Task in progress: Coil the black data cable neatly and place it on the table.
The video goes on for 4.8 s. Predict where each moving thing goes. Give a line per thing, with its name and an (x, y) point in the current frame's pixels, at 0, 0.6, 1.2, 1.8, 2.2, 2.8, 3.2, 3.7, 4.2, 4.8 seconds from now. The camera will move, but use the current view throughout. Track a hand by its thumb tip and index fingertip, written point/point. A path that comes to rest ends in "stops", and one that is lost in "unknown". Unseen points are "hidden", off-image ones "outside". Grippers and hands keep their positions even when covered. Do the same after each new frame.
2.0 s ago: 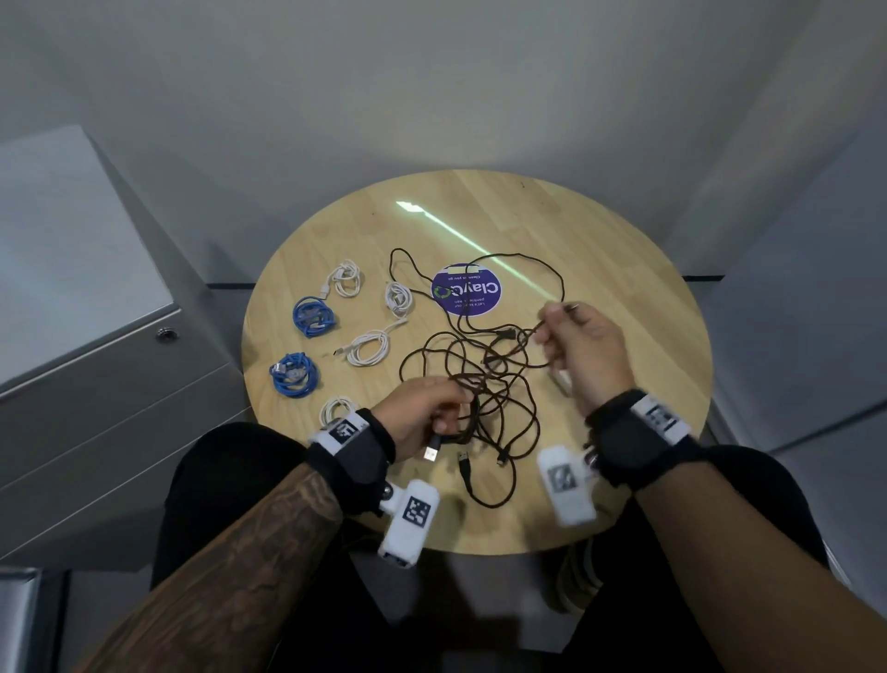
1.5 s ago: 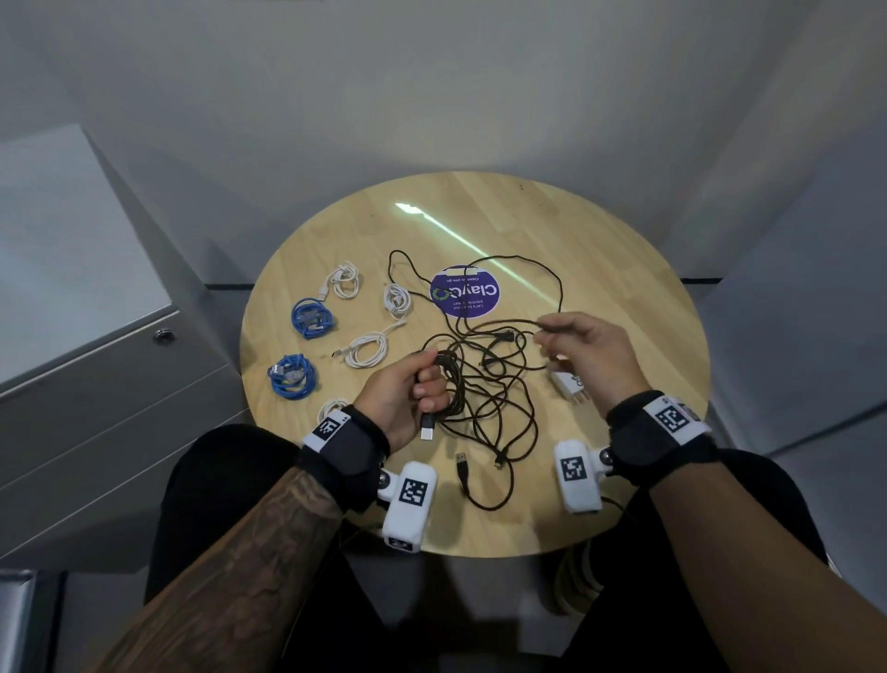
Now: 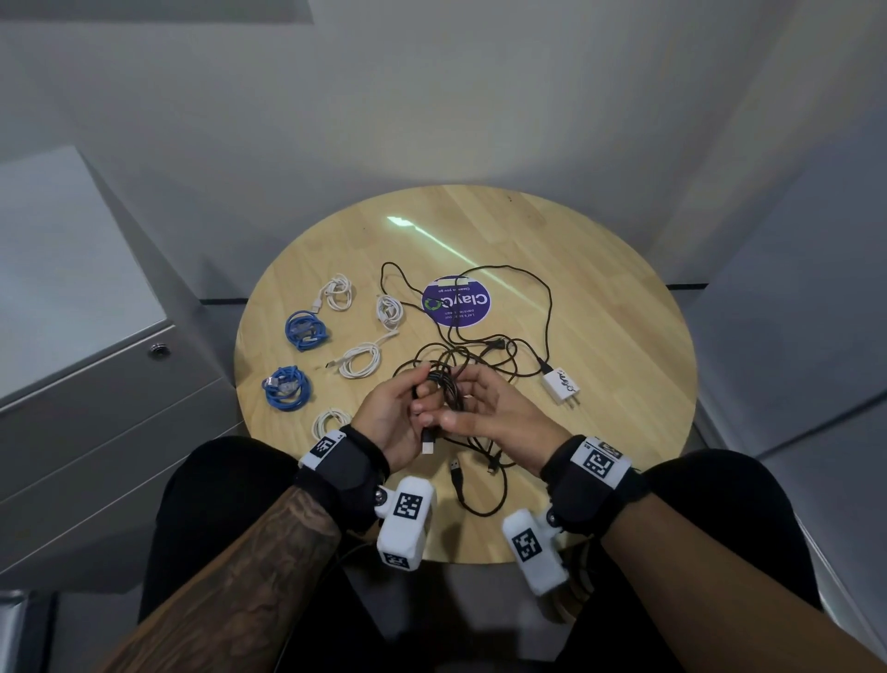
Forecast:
thick black USB cable: (445, 394) (451, 402) (451, 407) (454, 409) (461, 404) (446, 391) (453, 399) (456, 409) (451, 397) (434, 392)
left hand: (429, 365)/(421, 394) (445, 372)/(451, 392) (472, 404)/(442, 399) (472, 393)/(469, 407) (460, 385)/(435, 398) (425, 364)/(429, 379) (440, 368)/(436, 393) (455, 380)/(452, 407) (439, 377)/(446, 365) (429, 368)/(426, 376)
right hand: (441, 419)/(445, 379) (451, 381)/(456, 384) (470, 375)/(469, 360) (476, 367)/(459, 378) (500, 346)/(479, 364) (516, 354)/(501, 359) (479, 393)/(463, 389) (459, 395)/(455, 386) (469, 399)/(457, 400) (466, 392)/(471, 389)

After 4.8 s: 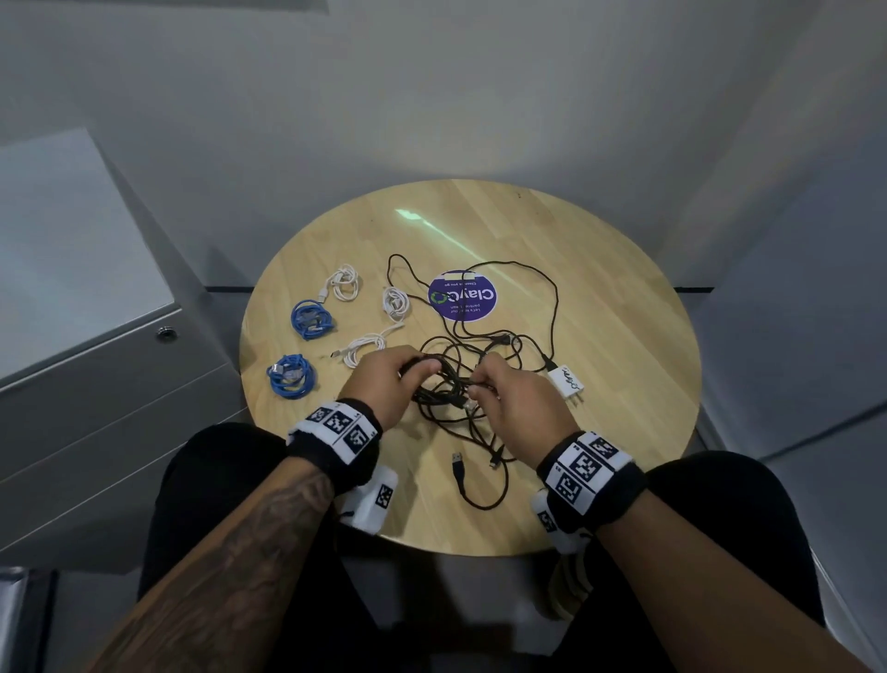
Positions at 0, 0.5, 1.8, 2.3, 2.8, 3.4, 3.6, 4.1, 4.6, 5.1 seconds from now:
thick black USB cable: (439, 384) (389, 348) hidden hidden hidden hidden hidden hidden hidden hidden
black data cable: (489, 463) (468, 460) (533, 394) (517, 376) (474, 345) (548, 342) (516, 273) (535, 344) (481, 263) (532, 342)
left hand: (435, 360)/(432, 368) (388, 327)/(390, 329) (494, 356)/(515, 349) (488, 314)/(500, 337) (435, 264)/(453, 257) (522, 312)/(545, 347) (480, 230)/(506, 227) (514, 299)/(532, 320) (454, 217)/(473, 206) (520, 291)/(537, 329)
right hand: (472, 386)/(477, 382) (438, 431)/(428, 392) (520, 354)/(536, 348) (520, 300)/(514, 297) (487, 380)/(480, 393) (572, 253)/(569, 270) (553, 295)/(534, 306) (539, 313)/(532, 328) (531, 324)/(508, 323) (546, 289)/(537, 295)

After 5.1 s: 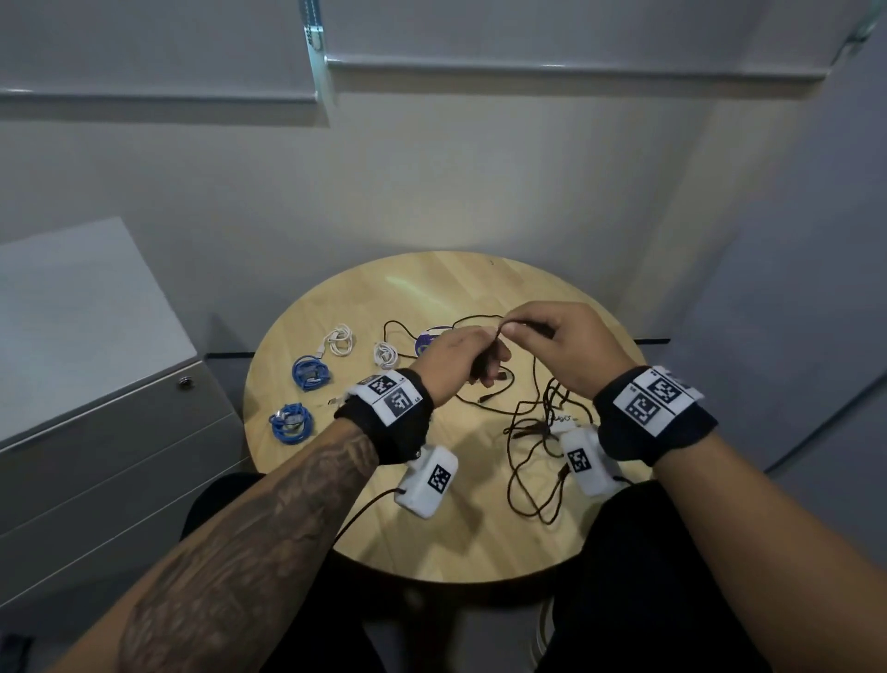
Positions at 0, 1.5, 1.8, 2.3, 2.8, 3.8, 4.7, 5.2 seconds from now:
black data cable: (488, 355) (363, 191) (437, 249) (394, 249) (423, 295) (446, 408) (451, 424) (458, 427)
white charger with black cord: (561, 427) (541, 436) (542, 429) (542, 417) stops
left hand: (486, 330)/(502, 360) (335, 168)/(339, 176) (420, 219)/(424, 232) (382, 220)/(400, 223) (400, 272)/(410, 277) (443, 387)/(432, 404) (443, 405)/(446, 415) (444, 408)/(450, 415)
right hand: (506, 327)/(499, 333) (520, 390)/(543, 381) (502, 271)/(499, 252) (442, 317)/(438, 331) (463, 342)/(451, 351) (460, 394)/(462, 409) (469, 408)/(465, 412) (477, 415)/(466, 412)

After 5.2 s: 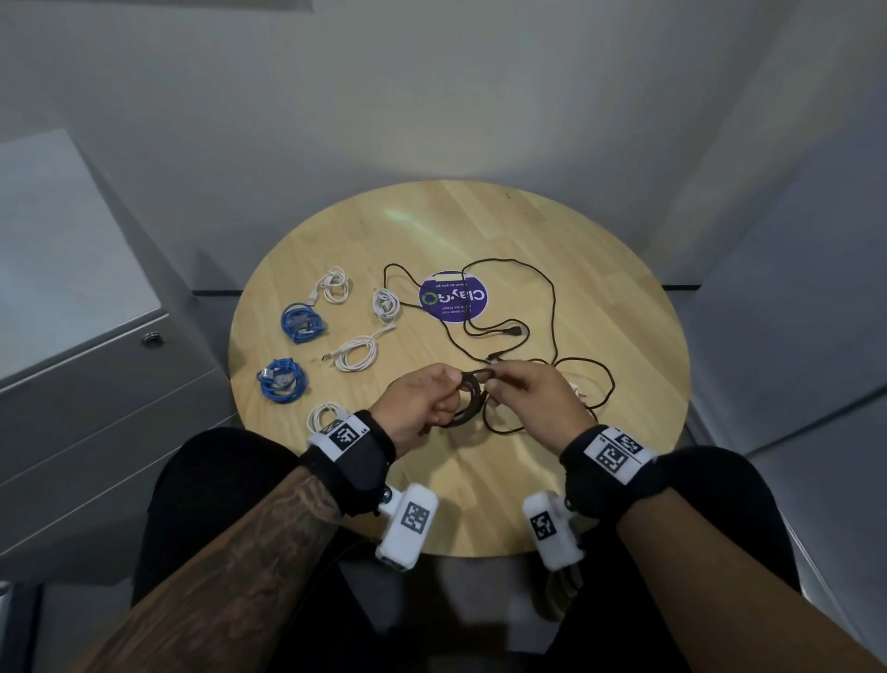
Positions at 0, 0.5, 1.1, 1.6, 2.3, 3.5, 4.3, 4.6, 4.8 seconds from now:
black data cable: (468, 397) (472, 403) (472, 395) (471, 405) (465, 409) (469, 406) (445, 342) (435, 350) (435, 353)
left hand: (453, 375)/(460, 385) (458, 377)/(467, 382) (460, 376)/(460, 376) (473, 391)/(466, 390) (472, 395)/(469, 394) (458, 387)/(465, 399) (443, 328)/(444, 317) (432, 340)/(427, 337) (435, 332)/(421, 330)
right hand: (491, 383)/(478, 380) (481, 394)/(474, 383) (464, 385)/(459, 366) (486, 373)/(480, 373) (478, 381)/(471, 374) (510, 348)/(505, 352) (495, 330)/(493, 343) (503, 316)/(504, 318) (503, 339)/(488, 340)

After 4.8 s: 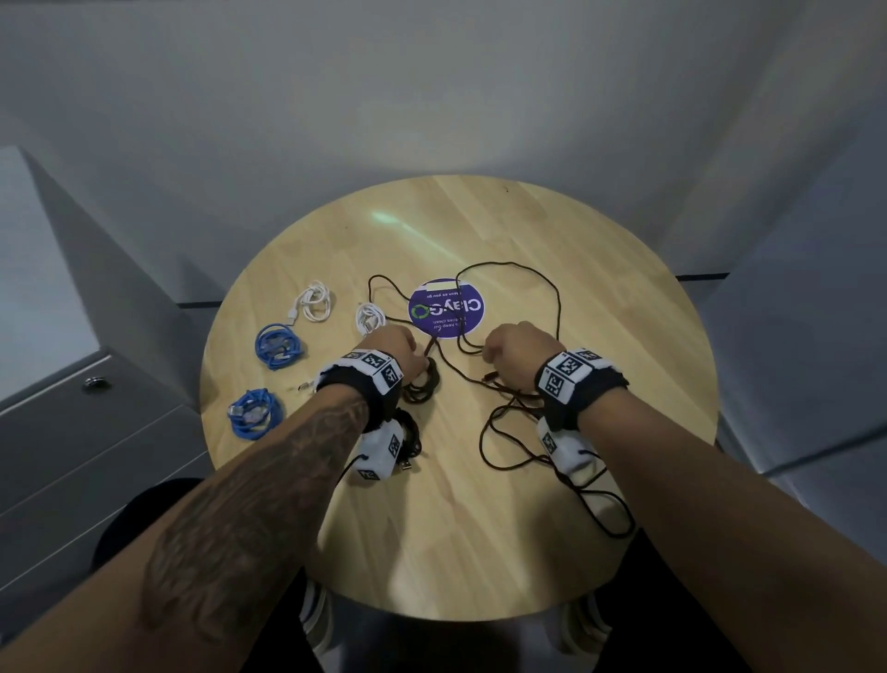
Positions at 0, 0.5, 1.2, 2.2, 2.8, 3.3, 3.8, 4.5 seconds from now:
black data cable: (423, 379) (409, 405) stops
long black USB cable: (492, 326) (506, 279) (512, 278) (480, 398) (450, 409) (400, 306) (459, 356) (468, 356)
left hand: (423, 353)/(408, 350) (484, 298)/(502, 295) (488, 282)/(495, 329) (473, 382)/(514, 417) (451, 364)/(479, 380) (386, 257)/(409, 243) (458, 338)/(509, 346) (481, 311)/(517, 355)
right hand: (500, 358)/(484, 358) (483, 326)/(495, 316) (541, 216)/(551, 231) (532, 342)/(519, 355) (486, 397)/(485, 426) (450, 436)/(458, 465) (511, 315)/(491, 340) (508, 269)/(501, 280)

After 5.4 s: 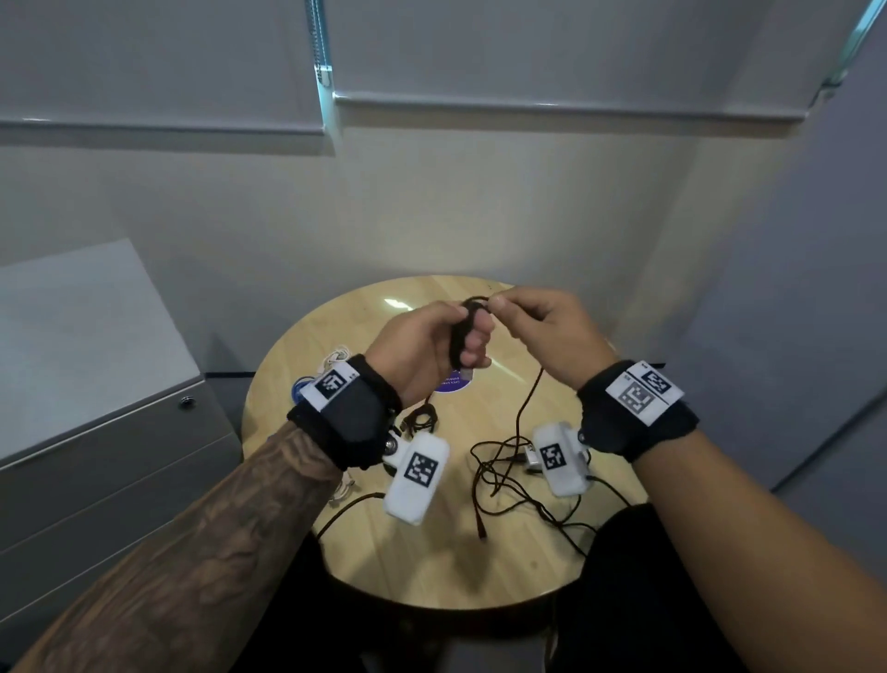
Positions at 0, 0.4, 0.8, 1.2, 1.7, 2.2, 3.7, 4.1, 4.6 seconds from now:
long black USB cable: (463, 333) (427, 324) (446, 376) (399, 316) (429, 330) (446, 380) (416, 419) (439, 450) (438, 445)
left hand: (465, 312)/(490, 327) (423, 310)/(441, 305) (460, 348)/(471, 383) (389, 298)/(410, 296) (435, 325)/(432, 353) (442, 348)/(420, 385) (405, 380)/(394, 398) (434, 410)/(421, 427) (423, 407)/(420, 433)
right hand: (494, 299)/(481, 308) (457, 382)/(445, 386) (508, 313)/(499, 302) (455, 395)/(452, 410) (486, 342)/(477, 349) (496, 336)/(496, 354) (461, 446)/(448, 444) (466, 435)/(459, 428) (445, 459)/(448, 420)

